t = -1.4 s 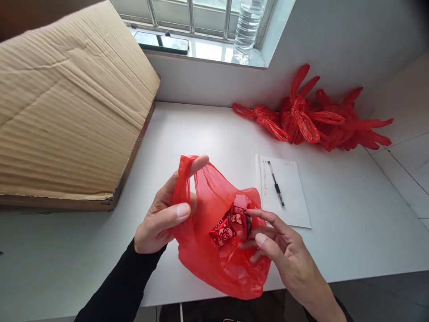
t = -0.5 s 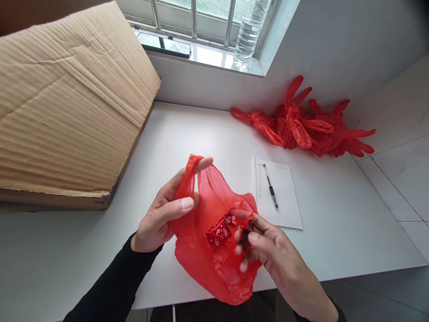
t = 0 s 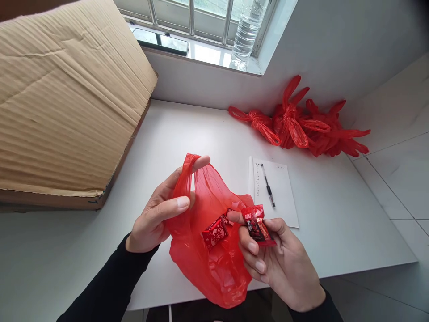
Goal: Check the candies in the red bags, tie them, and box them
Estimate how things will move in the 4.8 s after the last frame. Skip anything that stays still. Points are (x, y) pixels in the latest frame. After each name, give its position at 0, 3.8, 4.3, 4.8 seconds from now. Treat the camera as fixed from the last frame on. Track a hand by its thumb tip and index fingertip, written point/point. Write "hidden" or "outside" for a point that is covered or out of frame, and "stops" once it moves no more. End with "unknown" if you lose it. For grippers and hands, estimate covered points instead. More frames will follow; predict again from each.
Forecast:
red plastic bag of candies: (211, 241) hidden hidden (219, 223)

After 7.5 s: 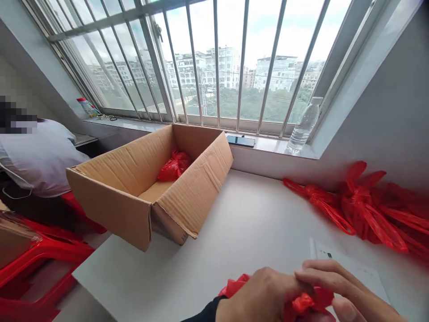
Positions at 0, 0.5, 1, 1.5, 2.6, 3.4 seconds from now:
red plastic bag of candies: (268, 295) (259, 277) (270, 291) (289, 303) (283, 304) (283, 310)
left hand: outside (297, 274)/(300, 262) (268, 232)/(287, 247) (288, 279)/(290, 275) outside/(287, 291) (258, 311)/(275, 291)

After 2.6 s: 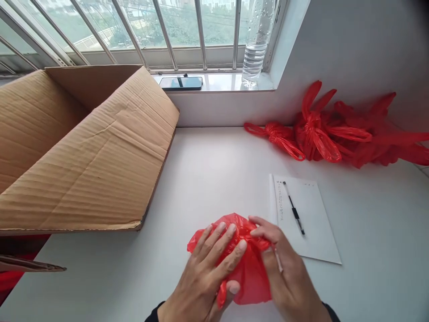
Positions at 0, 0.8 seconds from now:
left hand: (231, 283)/(242, 244) (215, 275)/(233, 246)
right hand: (265, 245)/(253, 230) (271, 245)/(262, 242)

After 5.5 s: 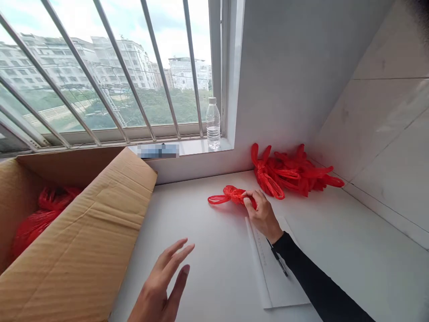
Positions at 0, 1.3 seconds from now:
red plastic bag of candies: (233, 196) (219, 282)
left hand: (190, 272)/(197, 248) (210, 290)/(208, 265)
right hand: (246, 197)/(243, 198) (242, 268)/(243, 260)

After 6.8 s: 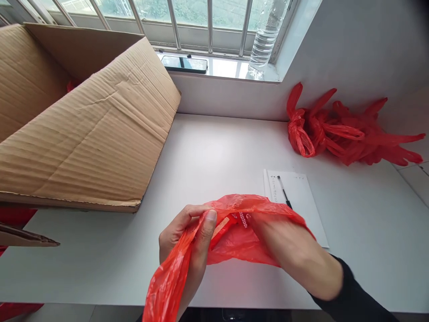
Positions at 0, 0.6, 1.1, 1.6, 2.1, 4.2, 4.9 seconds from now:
red plastic bag of candies: (228, 233) (234, 231) (239, 220) (246, 228) (253, 224) (241, 227) (241, 226)
left hand: (215, 210)/(218, 218) (216, 207)/(219, 217) (186, 215)/(207, 208) (201, 216)/(215, 247) (200, 209)/(211, 225) (207, 217)/(222, 233) (233, 211)/(226, 216)
right hand: (268, 233)/(245, 214) (276, 221)/(259, 228) (308, 238)/(284, 212) (300, 229)/(299, 237) (314, 233)/(294, 231) (244, 238)/(241, 240) (244, 232)/(234, 216)

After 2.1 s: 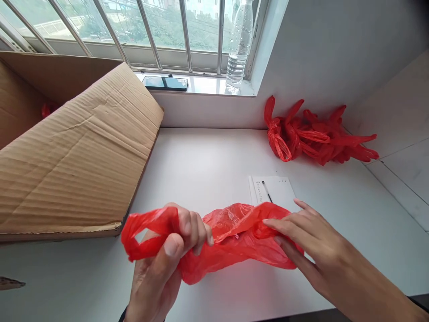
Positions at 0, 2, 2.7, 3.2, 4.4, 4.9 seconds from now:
red plastic bag of candies: (231, 237) (219, 242) stops
red and black candy packet: hidden (231, 243) (222, 237) (223, 236) hidden hidden
left hand: (171, 232)/(186, 245) (185, 237)/(202, 251) (215, 225)/(210, 232) (214, 224)/(213, 224) (178, 232)/(198, 248) (192, 227)/(210, 241)
right hand: (293, 238)/(275, 238) (231, 251)/(229, 254) (227, 246)/(218, 230) (225, 248)/(216, 226) (276, 258)/(251, 255) (229, 240)/(221, 252)

